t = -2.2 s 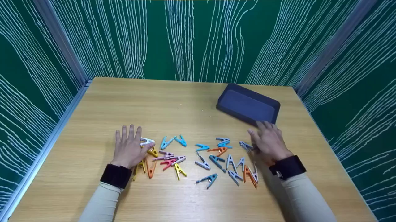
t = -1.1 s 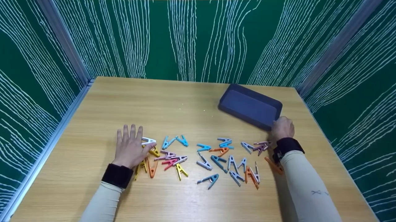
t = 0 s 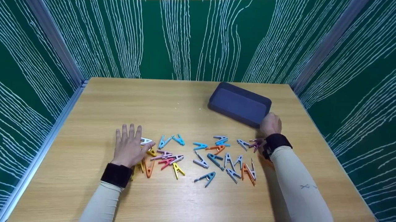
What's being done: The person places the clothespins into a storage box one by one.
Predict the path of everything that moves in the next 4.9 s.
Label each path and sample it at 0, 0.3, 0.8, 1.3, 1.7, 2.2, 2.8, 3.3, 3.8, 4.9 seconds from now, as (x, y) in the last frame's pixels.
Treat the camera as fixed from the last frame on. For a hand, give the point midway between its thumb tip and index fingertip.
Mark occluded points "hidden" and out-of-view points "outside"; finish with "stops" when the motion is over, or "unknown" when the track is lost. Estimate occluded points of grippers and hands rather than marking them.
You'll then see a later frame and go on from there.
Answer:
dark rectangular storage tray: (239, 104) (234, 105) (223, 106) (212, 107) (205, 109) (203, 110) (201, 111) (199, 111) stops
left hand: (154, 133) (155, 133) (157, 133) (165, 130) (176, 122) (182, 116) (178, 113) (176, 115) stops
right hand: (275, 121) (270, 120) (260, 119) (250, 118) (244, 118) (243, 118) (241, 120) stops

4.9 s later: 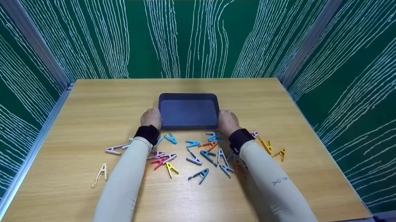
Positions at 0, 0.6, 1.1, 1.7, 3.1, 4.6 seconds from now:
pale blue clothespin: (235, 138) (235, 138) (235, 138) (235, 138) (232, 128) (204, 118)
right hand: (229, 117) (230, 116) (230, 118) (239, 115) (245, 131) (218, 113)

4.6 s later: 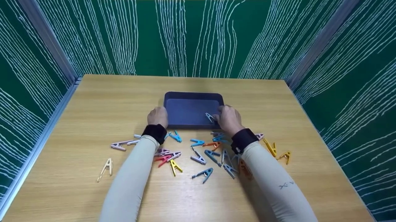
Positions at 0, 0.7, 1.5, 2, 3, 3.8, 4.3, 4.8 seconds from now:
maroon clothespin: hidden hidden hidden hidden (211, 113) (201, 119) stops
right hand: (224, 114) (233, 117) (258, 136) (258, 144) (223, 118) (215, 117) (229, 121) (251, 125)

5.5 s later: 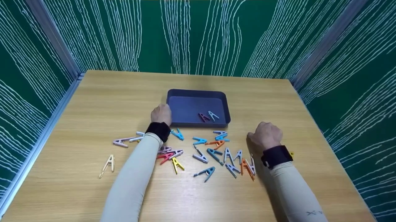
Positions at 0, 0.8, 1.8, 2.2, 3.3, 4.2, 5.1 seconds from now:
pale pink clothespin: hidden (251, 128) (226, 113) (211, 110) (193, 116) stops
right hand: (263, 136) (262, 133) (237, 120) (222, 115) (208, 115) (226, 118) (282, 140)

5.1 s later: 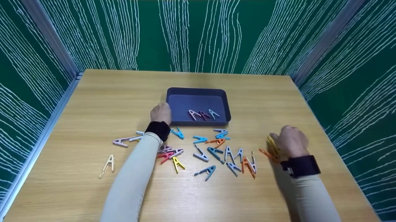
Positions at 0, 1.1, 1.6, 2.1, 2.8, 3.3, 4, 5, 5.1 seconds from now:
golden yellow clothespin: hidden (280, 148) (277, 148) (277, 146) (247, 124) (223, 112) (210, 112) stops
right hand: (283, 138) (289, 155) (288, 154) (288, 152) (257, 128) (233, 118) (222, 108) (226, 113) (229, 115)

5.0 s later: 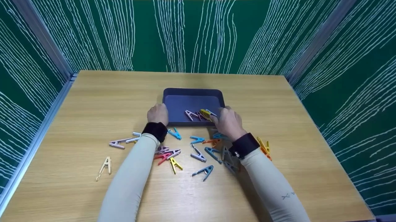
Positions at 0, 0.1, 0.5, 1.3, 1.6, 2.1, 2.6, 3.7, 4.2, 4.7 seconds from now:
yellow clothespin: (265, 146) (265, 146) (265, 146) (265, 145) (261, 142) (253, 133) (232, 118) (209, 108) stops
right hand: (223, 113) (225, 115) (247, 124) (274, 140) (273, 139) (264, 133) (240, 121) (218, 113) (218, 113) (222, 118)

